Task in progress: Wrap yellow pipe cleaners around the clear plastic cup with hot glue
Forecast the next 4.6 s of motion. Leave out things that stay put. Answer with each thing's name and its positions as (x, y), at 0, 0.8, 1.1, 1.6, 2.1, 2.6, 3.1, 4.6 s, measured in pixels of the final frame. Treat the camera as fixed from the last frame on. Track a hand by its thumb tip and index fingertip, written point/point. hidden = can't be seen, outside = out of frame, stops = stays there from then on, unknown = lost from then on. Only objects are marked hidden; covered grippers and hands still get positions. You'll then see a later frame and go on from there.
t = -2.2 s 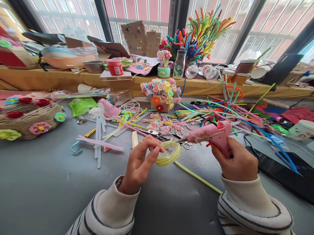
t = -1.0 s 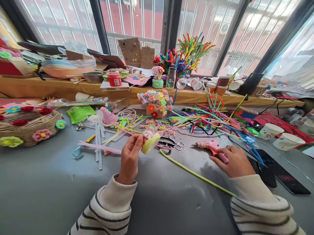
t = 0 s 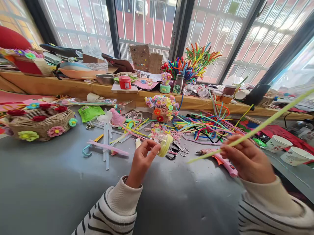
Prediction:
clear plastic cup wrapped in yellow: (165, 145) (170, 153) (171, 154) (174, 154) (177, 157) (176, 157) (176, 158) (173, 162)
yellow pipe cleaner: (250, 134) (216, 136) (218, 138) (223, 137) (216, 133) (218, 132) (220, 133) (216, 134)
left hand: (160, 145)/(158, 149) (166, 150)/(163, 153) (166, 150)/(166, 153) (170, 155)/(168, 158) (172, 158)/(169, 161) (172, 159)/(169, 162) (172, 159)/(170, 162) (170, 155)/(166, 163)
right hand: (227, 145)/(228, 139) (208, 137)/(206, 134) (204, 139)/(203, 137) (204, 140)/(204, 139) (199, 140)/(199, 140) (198, 141)/(198, 141) (198, 140)/(198, 141) (194, 141)/(194, 142)

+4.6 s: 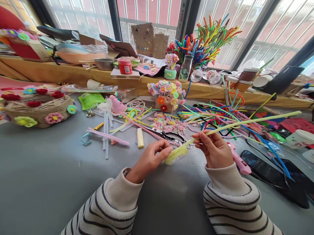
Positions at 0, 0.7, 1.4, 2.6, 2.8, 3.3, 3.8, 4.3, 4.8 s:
yellow pipe cleaner: (233, 125) (232, 125) (231, 129) (228, 131) stops
left hand: (173, 148)/(168, 155) (174, 151)/(171, 154) (169, 145)/(164, 152) (168, 148)/(163, 151) stops

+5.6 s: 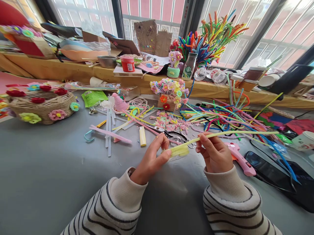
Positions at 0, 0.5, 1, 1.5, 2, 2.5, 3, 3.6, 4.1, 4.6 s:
yellow pipe cleaner: (222, 133) (218, 134) (214, 136) (210, 138) (208, 138) (207, 138) (207, 138) (202, 140) stops
left hand: (171, 150)/(165, 151) (170, 150)/(164, 151) (168, 151)/(161, 152) (164, 151)/(158, 152) (164, 154)/(158, 153) stops
right hand: (201, 136)/(201, 136) (201, 137)/(199, 137) (198, 138)/(196, 139) (194, 141)/(193, 143) (192, 142)/(191, 143) (192, 142)/(191, 144) (192, 142)/(191, 144) (190, 144)/(190, 146) stops

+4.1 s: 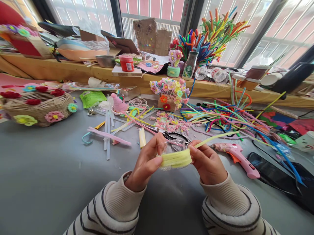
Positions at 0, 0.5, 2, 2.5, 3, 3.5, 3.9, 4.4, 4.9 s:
clear plastic cup wrapped in yellow: (176, 158) (176, 158) (176, 156) (183, 151) (184, 149) (184, 146) (180, 144) (177, 141) (175, 141)
yellow pipe cleaner: (204, 142) (204, 142) (205, 142) (214, 140) (218, 140) (218, 140) (217, 142) stops
left hand: (164, 158)/(158, 158) (164, 158)/(159, 158) (161, 155)/(160, 155) (182, 169)/(177, 142) (181, 166)/(175, 135) (178, 157)/(174, 126) (180, 158)/(168, 121) (184, 154)/(181, 134) (182, 152)/(181, 136)
right hand: (191, 146)/(190, 149) (190, 146)/(190, 149) (193, 144)/(192, 147) (200, 142)/(199, 143) (205, 143)/(203, 143) (205, 142)/(203, 143) (199, 144)/(199, 146) (195, 144)/(195, 147) (193, 146)/(192, 149)

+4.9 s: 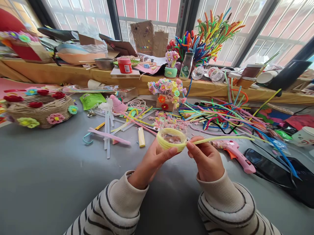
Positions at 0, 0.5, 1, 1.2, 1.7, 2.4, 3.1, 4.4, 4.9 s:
clear plastic cup wrapped in yellow: (172, 138) (171, 141) (173, 141) (172, 141) (169, 139) (159, 131) (159, 132) (165, 137) (165, 137)
pink hot glue gun: (233, 149) (233, 149) (233, 149) (233, 149) (233, 149) (232, 150) (229, 137) (199, 127) (200, 127)
yellow pipe cleaner: (210, 140) (209, 140) (215, 143) (215, 143) (228, 150) (216, 111) (217, 105) (220, 118) (220, 117)
left hand: (179, 148)/(178, 134) (174, 141)/(179, 136) (171, 140)/(181, 139) (170, 141)/(180, 140) (165, 136)/(176, 138) (151, 128)/(169, 131) (152, 128)/(167, 132) (159, 132)/(176, 139) (160, 132)/(177, 140)
right hand: (189, 143)/(189, 146) (187, 143)/(188, 145) (190, 141)/(189, 145) (191, 141)/(190, 145) (205, 142)/(204, 139) (232, 159)/(244, 160) (222, 142)/(234, 142) (190, 132)/(202, 127) (192, 133)/(203, 127)

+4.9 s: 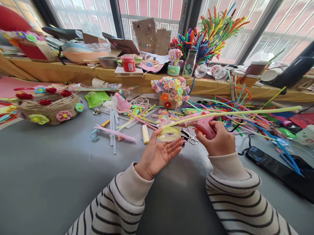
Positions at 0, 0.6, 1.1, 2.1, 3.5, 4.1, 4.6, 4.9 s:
pink hot glue gun: (204, 124) (206, 125) (208, 125) (212, 124) (216, 123) stops
yellow pipe cleaner: (223, 114) (229, 114) (230, 115) (232, 116) stops
right hand: (196, 130)/(206, 125) (198, 130)/(208, 125) (201, 131)/(211, 125) (205, 131)/(216, 126) (209, 131)/(219, 124) (210, 131)/(221, 124) stops

